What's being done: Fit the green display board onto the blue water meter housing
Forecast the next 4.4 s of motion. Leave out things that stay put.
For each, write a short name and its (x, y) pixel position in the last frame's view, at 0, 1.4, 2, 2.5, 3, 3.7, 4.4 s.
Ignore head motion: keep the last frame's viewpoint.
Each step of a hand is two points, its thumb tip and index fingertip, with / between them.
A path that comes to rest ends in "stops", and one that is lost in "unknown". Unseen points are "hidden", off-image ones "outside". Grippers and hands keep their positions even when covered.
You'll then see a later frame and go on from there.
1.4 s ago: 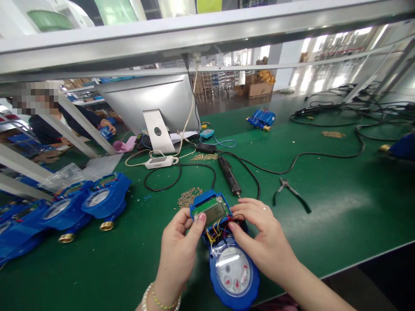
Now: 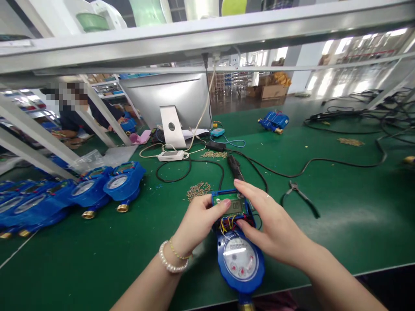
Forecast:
green display board in blue casing: (230, 205) (238, 207) (238, 206) (236, 205) (237, 205) (241, 205) (242, 205)
left hand: (233, 200)/(235, 203) (224, 218)/(223, 221) (225, 212)/(221, 223) (221, 211)/(218, 226) (216, 206)/(215, 214) (218, 212)/(217, 218) (222, 221)/(219, 221)
right hand: (244, 217)/(237, 187) (244, 220)/(250, 195) (243, 218)/(247, 192) (242, 218)/(245, 192) (241, 219)/(245, 193) (244, 216)/(248, 192) (245, 217)/(250, 192)

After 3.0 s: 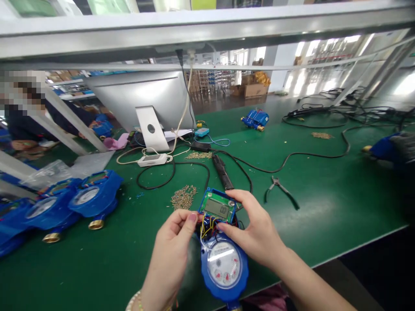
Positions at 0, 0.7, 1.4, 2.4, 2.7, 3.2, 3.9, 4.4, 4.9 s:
left hand: (196, 212)/(196, 219) (199, 217)/(198, 224) (203, 226)/(201, 226) (212, 227)/(212, 229) (202, 223)/(205, 226) (203, 226)/(198, 233) (201, 225)/(205, 234) (209, 233)/(216, 236) (209, 229)/(211, 228)

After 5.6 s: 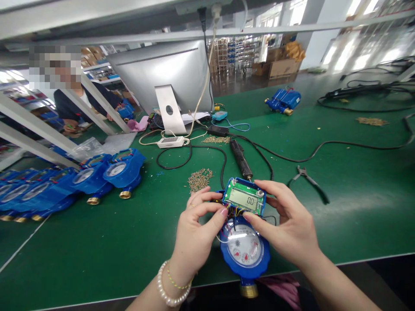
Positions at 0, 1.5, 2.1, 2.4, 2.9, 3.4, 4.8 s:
left hand: (225, 210)/(228, 211) (224, 212)/(225, 213) (226, 213)/(224, 215) (229, 213)/(226, 219) (227, 210)/(225, 213) (231, 213)/(231, 223) (209, 201)/(220, 209)

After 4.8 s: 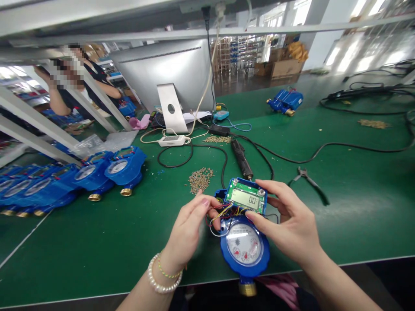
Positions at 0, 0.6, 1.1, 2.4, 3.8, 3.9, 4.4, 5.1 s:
green display board in blue casing: (246, 198) (246, 198) (247, 198) (241, 200) (229, 203) (230, 205) (230, 205) (224, 201)
left hand: (209, 200)/(221, 208) (217, 206)/(220, 214) (225, 217)/(234, 222) (226, 207)/(228, 207) (228, 219)/(221, 188) (230, 221)/(221, 188) (237, 228)/(221, 189) (233, 223)/(210, 188)
right hand: (249, 210)/(256, 183) (249, 210)/(256, 183) (251, 210)/(258, 183) (248, 213)/(244, 185) (254, 225)/(254, 196) (249, 225)/(250, 196) (250, 221)/(250, 202) (245, 224)/(236, 215)

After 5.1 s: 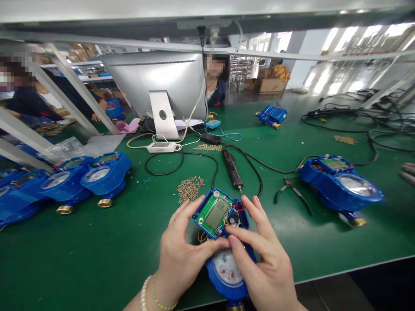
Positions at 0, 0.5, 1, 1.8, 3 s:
green display board in blue casing: (214, 213) (215, 215) (217, 215) (220, 220) (229, 220)
left hand: (222, 238)/(200, 200) (223, 237)/(202, 201) (218, 234)/(206, 200) (219, 234)/(211, 203) (230, 243)/(224, 203)
right hand: (235, 238)/(226, 229) (234, 237)/(226, 233) (237, 235)/(235, 231) (241, 235)/(236, 234) (245, 236)/(236, 237)

